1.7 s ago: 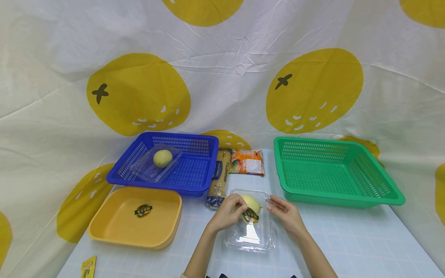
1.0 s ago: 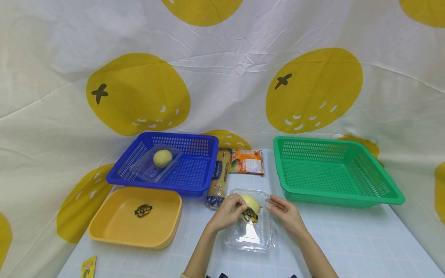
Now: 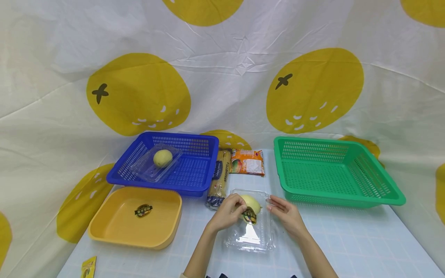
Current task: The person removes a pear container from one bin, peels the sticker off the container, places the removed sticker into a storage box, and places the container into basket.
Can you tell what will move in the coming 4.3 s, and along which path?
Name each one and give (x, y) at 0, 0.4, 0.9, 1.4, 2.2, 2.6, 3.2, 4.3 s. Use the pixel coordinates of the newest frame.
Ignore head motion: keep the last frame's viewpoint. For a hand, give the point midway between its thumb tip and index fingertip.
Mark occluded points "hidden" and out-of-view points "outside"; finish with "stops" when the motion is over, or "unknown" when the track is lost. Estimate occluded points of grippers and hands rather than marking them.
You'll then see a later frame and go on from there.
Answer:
black and gold sticker: (250, 215) (249, 214) (248, 214) (248, 209) (187, 192) (145, 206) (148, 224) (144, 222)
left hand: (244, 210) (244, 210) (244, 210) (242, 206) (178, 193) (135, 208) (142, 224) (140, 204)

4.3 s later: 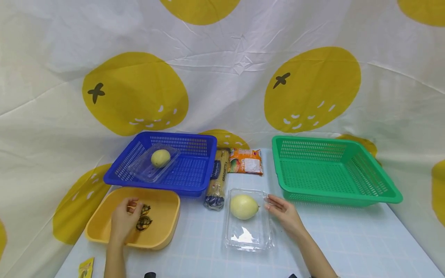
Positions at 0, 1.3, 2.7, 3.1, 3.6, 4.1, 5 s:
clear plastic container with a pear: (248, 219) (248, 219) (243, 207) (236, 191) (225, 168) (212, 158) (193, 150)
left hand: (137, 205) (224, 212) (222, 204) (215, 189) (205, 164) (192, 152) (172, 144)
right hand: (267, 204) (267, 204) (264, 201) (258, 186) (246, 162) (232, 151) (211, 144)

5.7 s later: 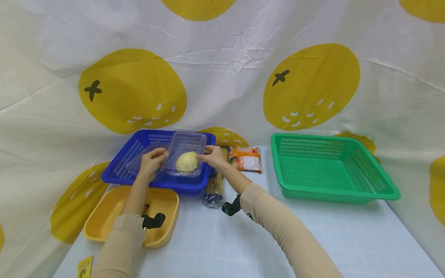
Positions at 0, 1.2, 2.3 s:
right hand: (200, 151) (191, 154) (190, 154)

